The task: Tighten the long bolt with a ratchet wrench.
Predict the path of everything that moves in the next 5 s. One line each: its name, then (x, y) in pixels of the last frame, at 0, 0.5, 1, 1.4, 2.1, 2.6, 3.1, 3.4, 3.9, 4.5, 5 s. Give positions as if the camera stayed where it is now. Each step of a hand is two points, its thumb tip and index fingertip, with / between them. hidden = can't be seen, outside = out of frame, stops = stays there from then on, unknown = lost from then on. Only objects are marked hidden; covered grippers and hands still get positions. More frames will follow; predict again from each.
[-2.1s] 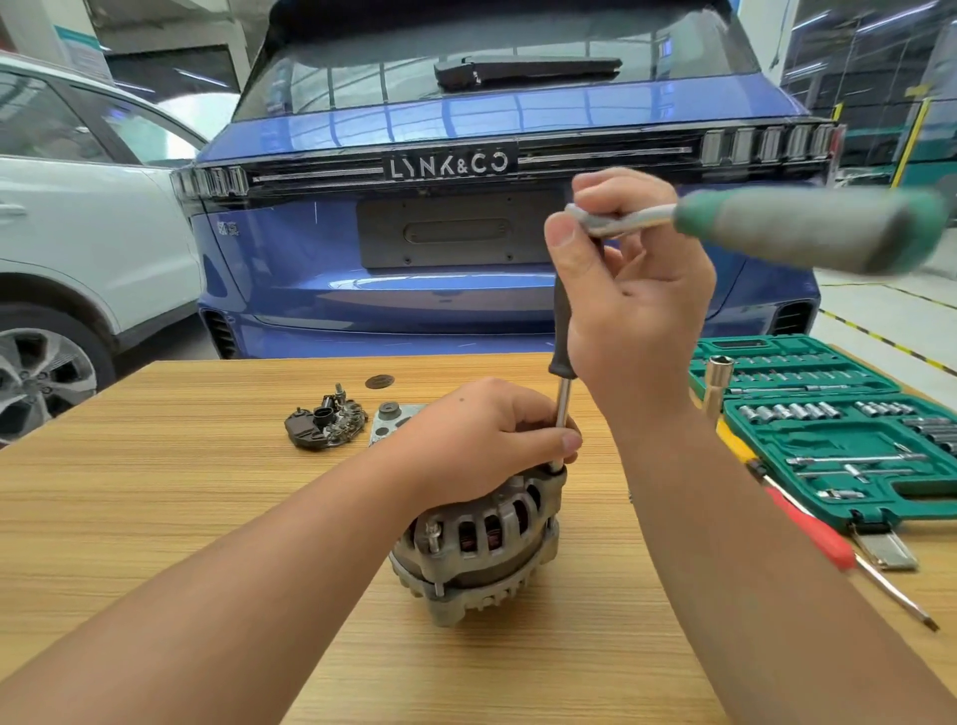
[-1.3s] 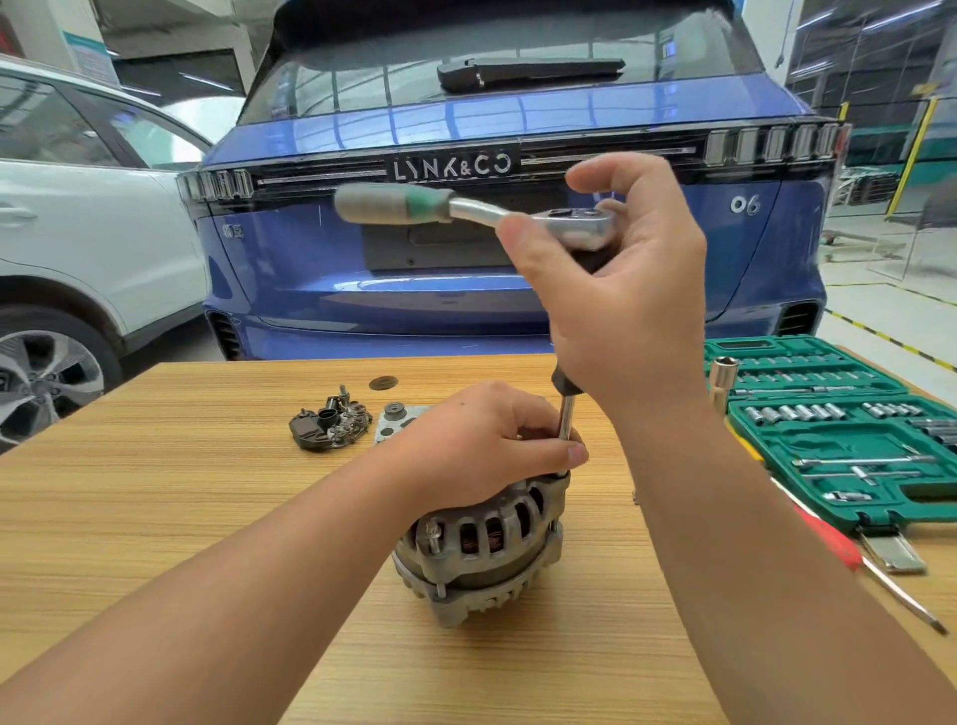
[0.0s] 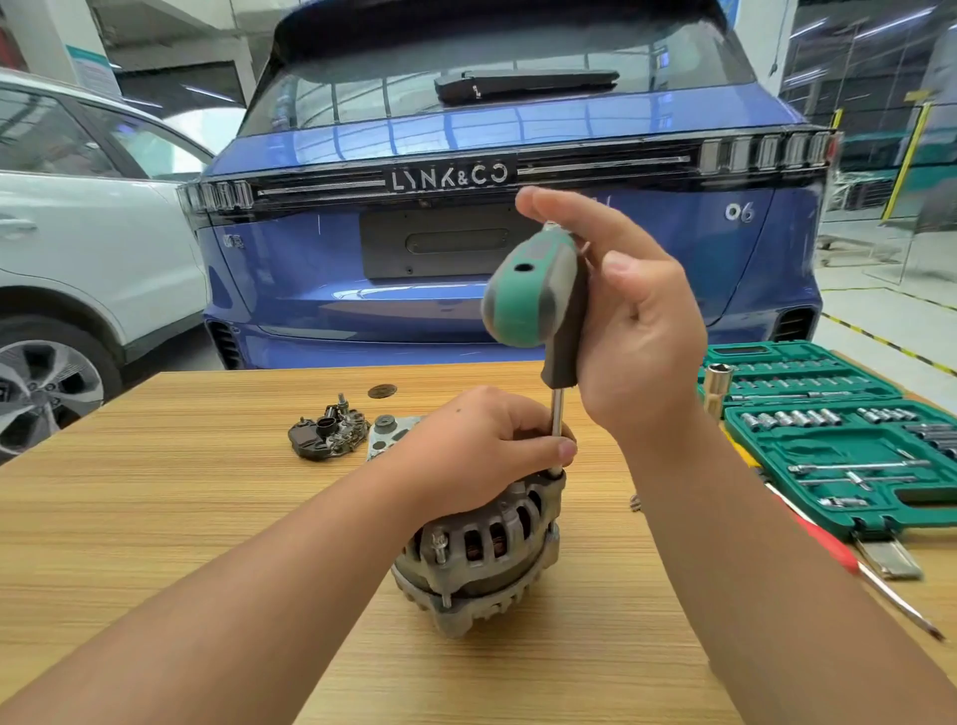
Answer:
ratchet wrench with green-grey handle and black extension: (559, 247) (563, 243) (567, 241) (590, 252) (590, 242) (563, 240) (557, 245) (563, 246) (556, 241) (544, 244) (563, 242)
right hand: (595, 256)/(530, 201) (500, 236)/(553, 213) (586, 217)/(537, 217) (561, 247)/(565, 245) (534, 236)/(566, 220) (578, 227)/(537, 234) (560, 266)/(532, 228) (589, 202)/(524, 206) (498, 224)/(542, 211) (561, 226)/(496, 257) (574, 232)/(542, 230)

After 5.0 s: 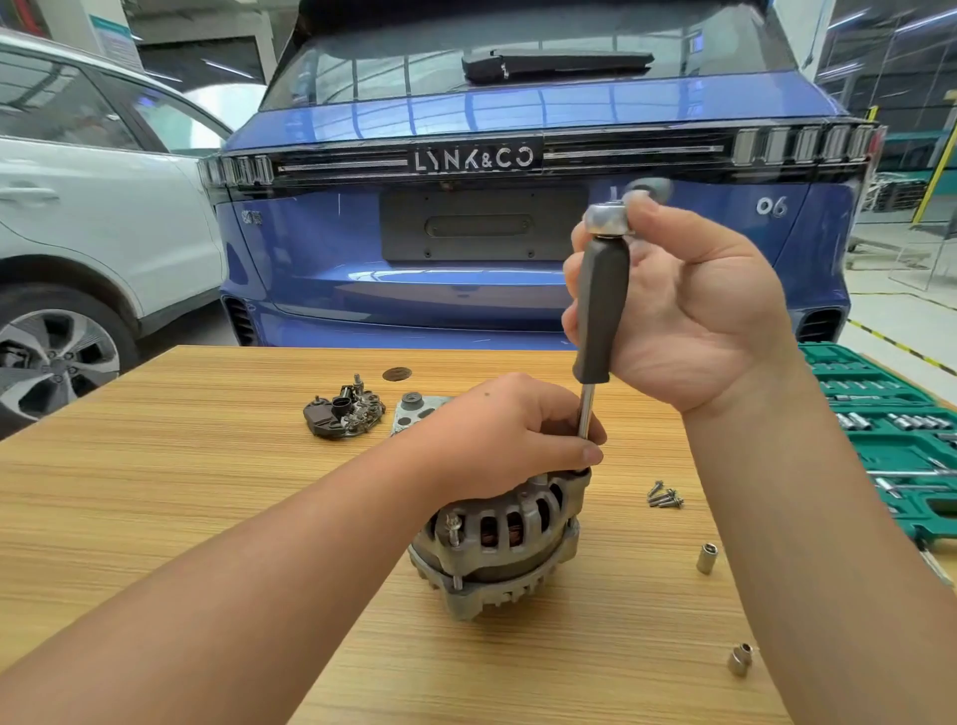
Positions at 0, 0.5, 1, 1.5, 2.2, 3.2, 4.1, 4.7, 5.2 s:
ratchet wrench with green-grey handle and black extension: (607, 221) (620, 223) (637, 221) (616, 226) (622, 231) (612, 219) (593, 224) (616, 221) (640, 231)
right hand: (621, 211)/(583, 209) (594, 229)/(623, 203) (665, 177)/(587, 192) (615, 203)/(590, 181) (594, 220)/(584, 198) (563, 206)/(582, 206) (580, 219)/(617, 203) (654, 169)/(567, 192) (603, 199)/(595, 191)

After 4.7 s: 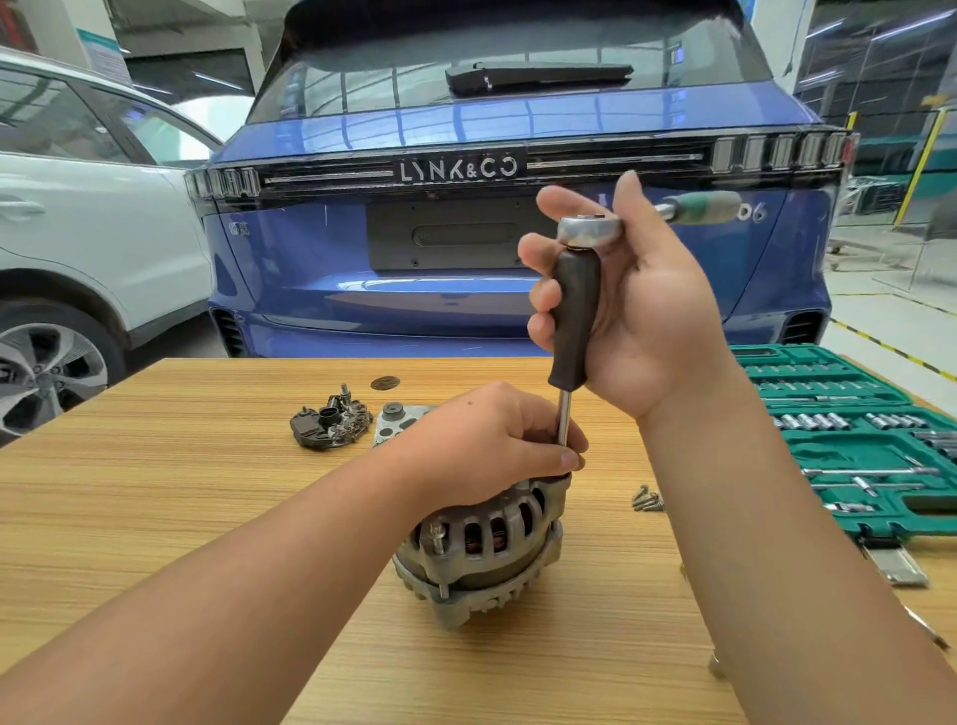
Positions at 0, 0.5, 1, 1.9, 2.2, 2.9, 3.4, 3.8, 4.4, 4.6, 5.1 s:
ratchet wrench with green-grey handle and black extension: (586, 232) (606, 242) (560, 235) (575, 232) (609, 241) (570, 233) (585, 234) (584, 231) (605, 231) (589, 235) (568, 232)
left hand: (577, 453)/(590, 450) (579, 446)/(590, 448) (577, 449)/(589, 449) (576, 442)/(583, 445) (579, 431)/(576, 451) (580, 433)/(576, 448) (577, 430)/(570, 447) (577, 434)/(565, 453) (579, 429)/(564, 454) (579, 432)/(561, 458) (577, 434)/(573, 453)
right hand: (621, 181)/(538, 204) (570, 212)/(561, 204) (581, 199)/(542, 205) (599, 199)/(563, 209) (579, 222)/(570, 213) (584, 208)/(570, 209) (614, 205)/(569, 205) (544, 210)/(526, 238) (628, 227)/(588, 224) (645, 231)/(572, 194) (515, 231)/(519, 243)

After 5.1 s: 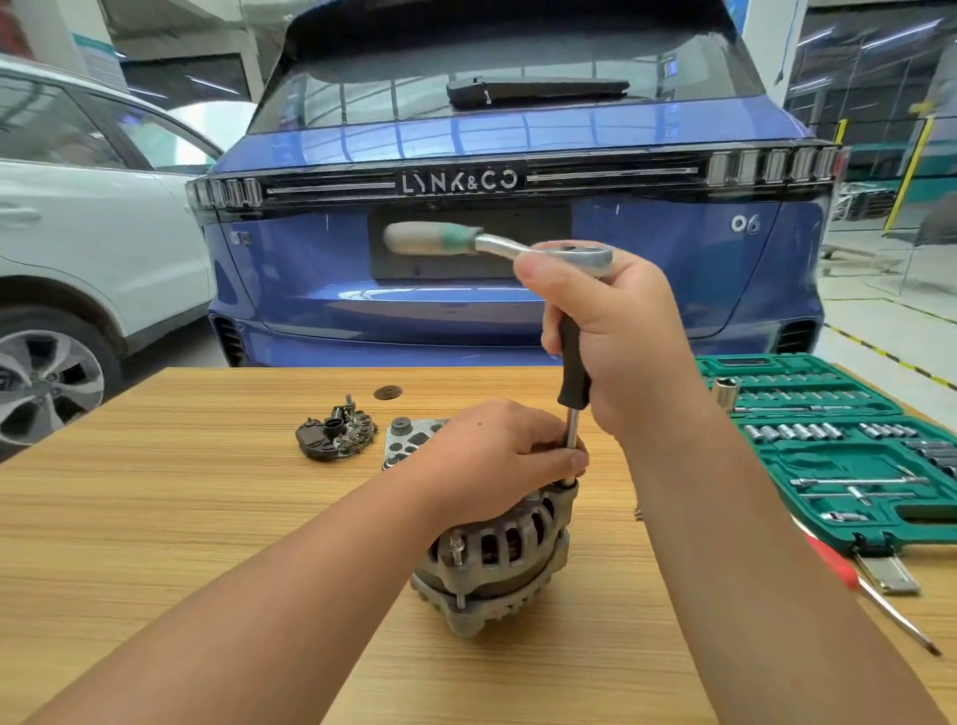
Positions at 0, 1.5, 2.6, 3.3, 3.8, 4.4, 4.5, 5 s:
ratchet wrench with green-grey handle and black extension: (576, 260) (589, 259) (595, 260) (590, 261) (598, 258) (580, 264) (605, 257) (582, 264)
right hand: (526, 260)/(529, 270) (542, 290)/(552, 217) (541, 293)/(543, 217) (547, 256)/(540, 269) (550, 289)/(564, 250) (584, 249)/(551, 229) (561, 256)/(559, 258) (534, 290)/(542, 231)

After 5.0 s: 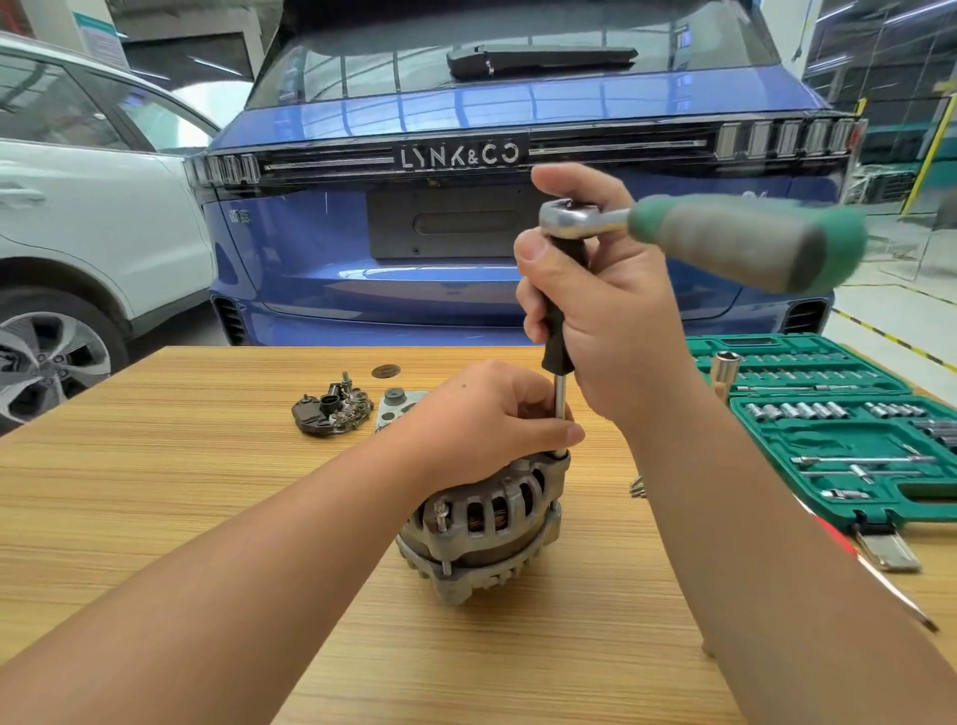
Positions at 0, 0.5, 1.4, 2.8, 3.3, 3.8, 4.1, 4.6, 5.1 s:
ratchet wrench with green-grey handle and black extension: (571, 220) (548, 220) (592, 215) (559, 219) (584, 216) (568, 215) (573, 215) (567, 220) (592, 218)
right hand: (521, 248)/(529, 184) (533, 251)/(560, 196) (557, 238)/(532, 230) (578, 222)/(526, 161) (530, 217)/(538, 242) (522, 261)/(518, 209) (528, 259)/(541, 191) (571, 200)/(535, 186) (533, 234)/(543, 170)

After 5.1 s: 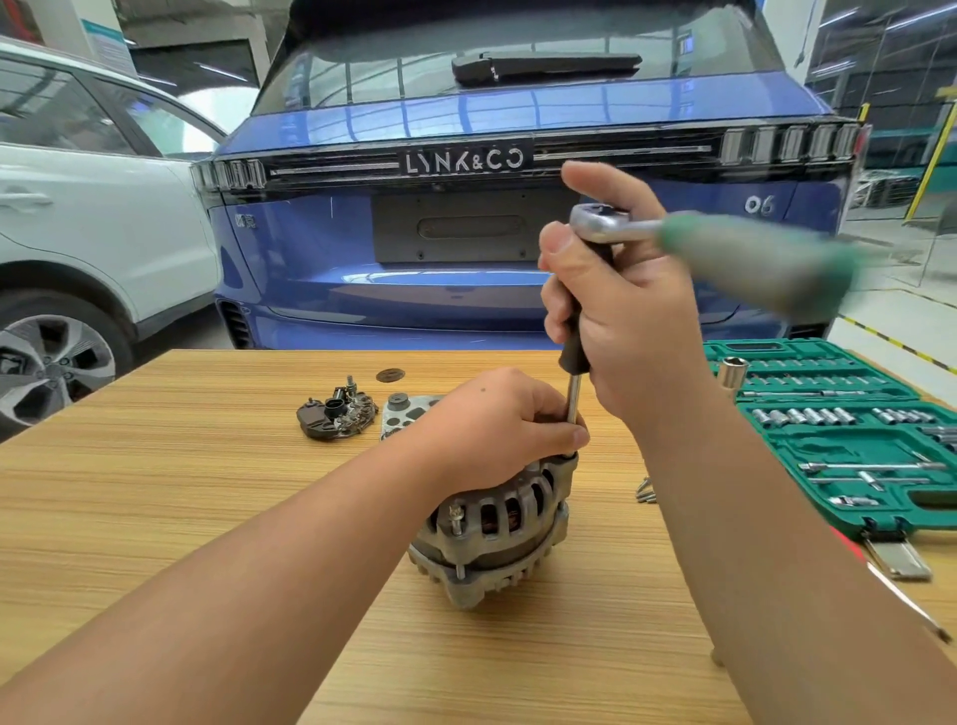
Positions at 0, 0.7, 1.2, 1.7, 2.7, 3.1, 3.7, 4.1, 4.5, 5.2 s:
ratchet wrench with green-grey handle and black extension: (601, 224) (621, 221) (574, 227) (584, 220) (621, 219) (551, 228) (619, 221) (565, 228) (562, 232) (569, 226)
right hand: (541, 240)/(552, 177) (552, 222)/(555, 221) (595, 214)/(535, 176) (536, 244)/(534, 194) (554, 227)/(547, 218) (562, 255)/(527, 179) (552, 231)/(553, 239) (535, 259)/(533, 179) (553, 214)/(529, 213) (592, 225)/(540, 176)

